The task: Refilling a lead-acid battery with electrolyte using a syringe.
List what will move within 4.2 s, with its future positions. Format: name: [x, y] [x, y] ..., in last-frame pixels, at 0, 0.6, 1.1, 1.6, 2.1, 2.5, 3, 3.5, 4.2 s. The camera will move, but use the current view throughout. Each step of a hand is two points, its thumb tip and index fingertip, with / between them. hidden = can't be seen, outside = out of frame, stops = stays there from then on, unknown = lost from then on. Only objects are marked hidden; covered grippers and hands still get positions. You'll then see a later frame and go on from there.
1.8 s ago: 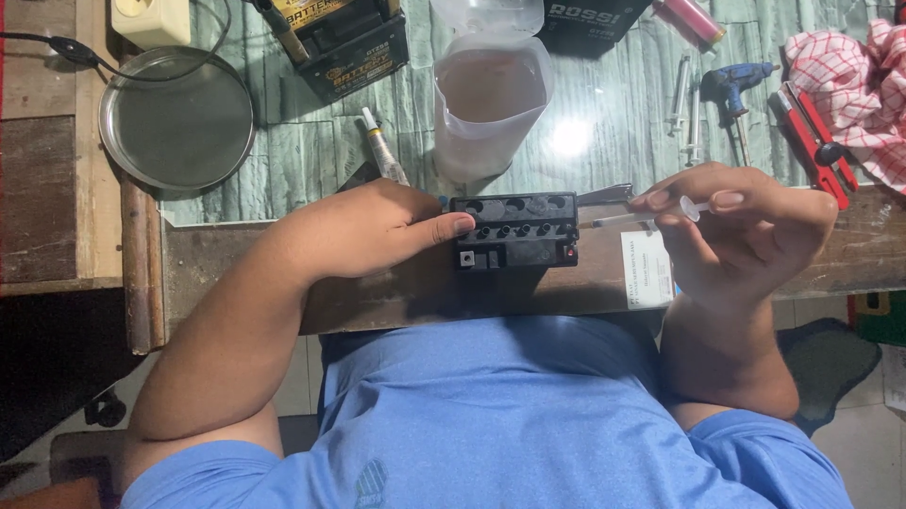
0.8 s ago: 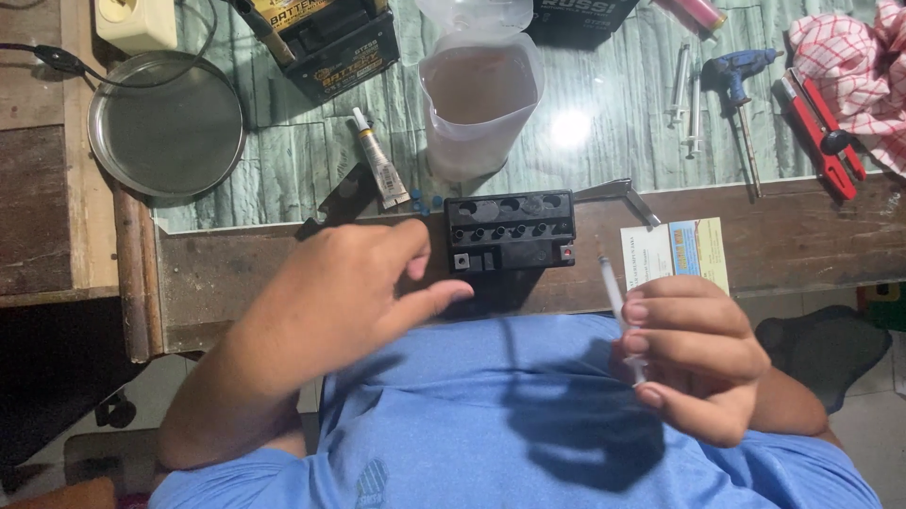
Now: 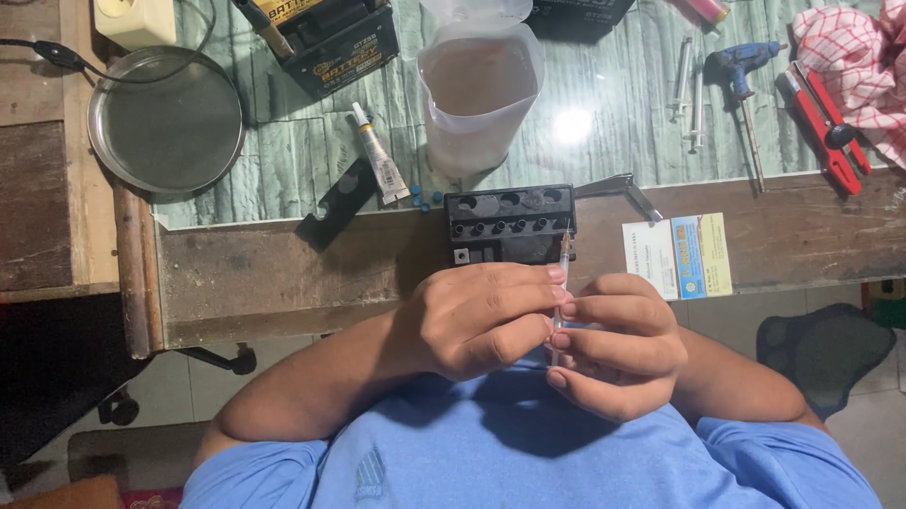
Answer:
left hand: [547, 332]/[545, 319] [558, 323]/[551, 322] [560, 318]/[557, 316] [555, 316]/[556, 313] [557, 313]/[562, 310] stops
right hand: [560, 343]/[560, 375] [548, 343]/[554, 352] [541, 339]/[546, 352] [541, 341]/[542, 357] [540, 338]/[540, 367] [537, 337]/[540, 374] stops

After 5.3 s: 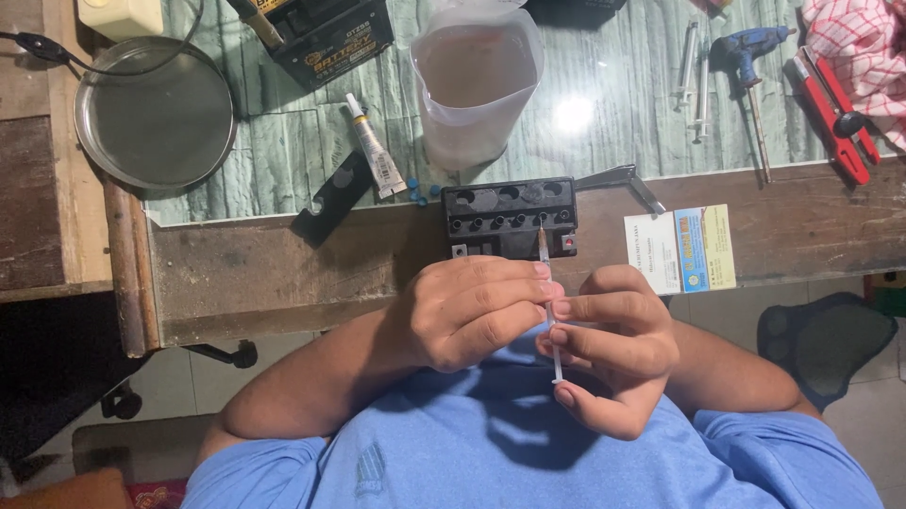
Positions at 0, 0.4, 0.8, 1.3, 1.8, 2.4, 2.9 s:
thin clear syringe with needle: [549, 300] [548, 295] [548, 292] [551, 291] [567, 311] [690, 113] outside
left hand: [540, 326]/[548, 305] [540, 329]/[548, 305] [540, 331]/[549, 303] [540, 330]/[550, 302] [547, 347]/[558, 323] [680, 185]/[696, 135] outside
right hand: [558, 372]/[558, 344] [556, 371]/[564, 337] [557, 350]/[572, 338] [548, 323]/[567, 362] [570, 348]/[601, 391] [684, 90]/[776, 86] outside

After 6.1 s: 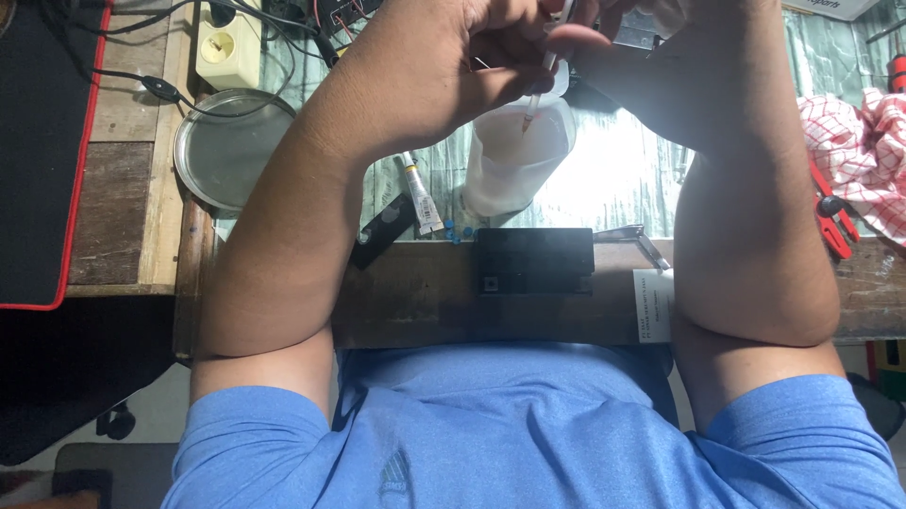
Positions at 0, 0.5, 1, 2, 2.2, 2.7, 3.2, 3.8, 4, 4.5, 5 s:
thin clear syringe with needle: [545, 68] [549, 49] [653, 15] [663, 229] [657, 231] [650, 243] [642, 245] [631, 246] [630, 246] [635, 246] [672, 191]
left hand: [548, 76]/[511, 55] [557, 60]/[552, 44] [549, 47]/[537, 14] [473, 198]/[461, 83] [470, 200]/[463, 85] [472, 192]/[474, 83] [478, 191]/[477, 89] [477, 190]/[472, 95] [477, 187]/[473, 96] [476, 186]/[472, 100] [504, 121]/[478, 85]

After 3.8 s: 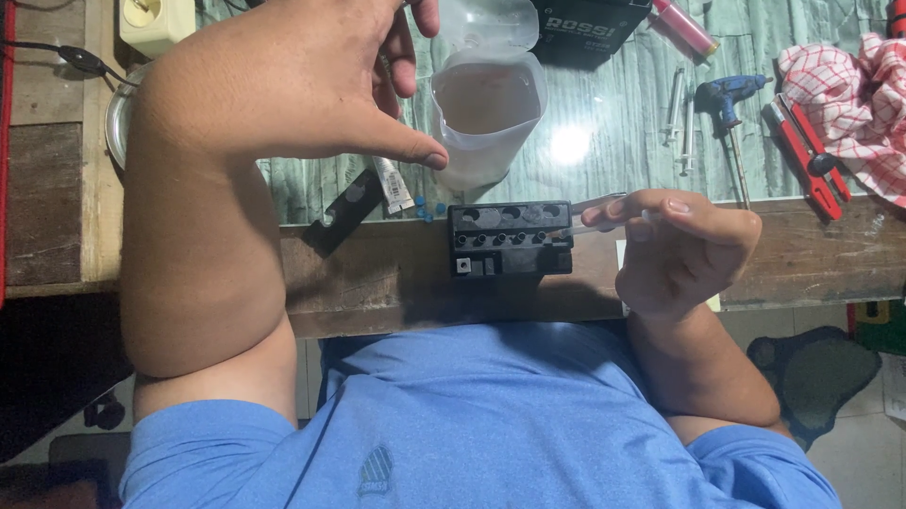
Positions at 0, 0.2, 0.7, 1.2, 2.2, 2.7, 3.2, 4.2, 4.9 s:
thin clear syringe with needle: [609, 225] [607, 225] [612, 225] [649, 166] [500, 34] [492, 29] [489, 16] [497, 3] [497, 3]
left hand: [437, 169]/[424, 59] [437, 165]/[426, 59] [435, 165]/[425, 64] [459, 88]/[425, 45] [528, 59]/[508, 28] [515, 35]/[521, 11] [519, 28]/[489, 34] [505, 27]/[490, 35] [511, 40]/[497, 33]
right hand: [640, 221]/[676, 214] [641, 222]/[681, 215] [648, 218]/[692, 219] [686, 163]/[744, 164] outside outside outside outside outside

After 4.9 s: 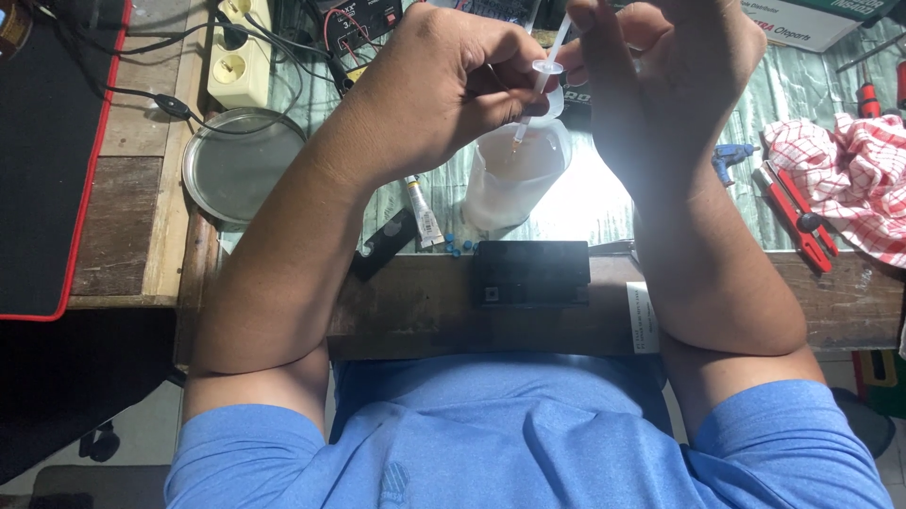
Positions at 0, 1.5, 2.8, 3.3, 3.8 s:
thin clear syringe with needle: [542, 78] [542, 72] hidden [680, 238] [656, 249]
left hand: [549, 104]/[539, 99] [553, 97]/[549, 68] [513, 57]/[478, 76] [500, 128]/[475, 119] [487, 137]/[465, 131]
right hand: outside [546, 57]/[576, 47] unknown

